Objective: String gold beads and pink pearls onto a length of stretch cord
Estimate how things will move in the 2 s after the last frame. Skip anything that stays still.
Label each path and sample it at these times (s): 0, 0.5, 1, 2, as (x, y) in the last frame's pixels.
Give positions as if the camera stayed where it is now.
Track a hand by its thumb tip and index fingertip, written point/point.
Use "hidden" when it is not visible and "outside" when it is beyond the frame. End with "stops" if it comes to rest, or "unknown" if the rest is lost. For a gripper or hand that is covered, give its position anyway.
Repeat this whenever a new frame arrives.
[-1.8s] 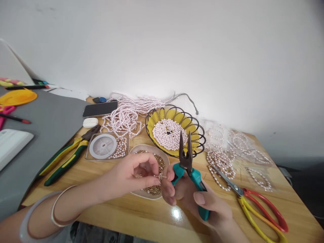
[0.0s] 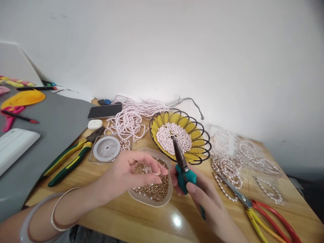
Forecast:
teal-handled needle-nose pliers: (184, 171) (195, 186) stops
left hand: (163, 181)/(158, 176) (159, 170)/(156, 169) (160, 172)/(159, 171) (158, 171)/(164, 167)
right hand: (188, 182)/(177, 169) (198, 200)/(193, 173) (201, 203)/(196, 173) (195, 199)/(188, 172)

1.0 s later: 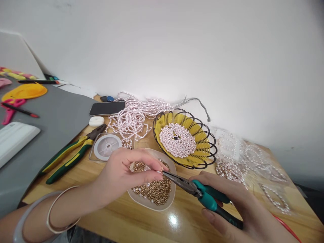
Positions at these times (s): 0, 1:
right hand: (205, 210)/(201, 178) (199, 205)/(192, 176)

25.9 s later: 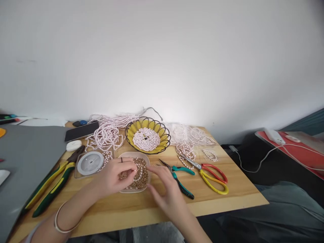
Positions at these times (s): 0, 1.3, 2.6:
pink pearl and gold bead strand: (139, 174) (192, 146) hidden
left hand: (133, 169)/(132, 179) (133, 166)/(139, 169) (63, 179)/(67, 179)
right hand: (150, 182)/(145, 168) (195, 146)/(189, 143) (184, 184)/(181, 177)

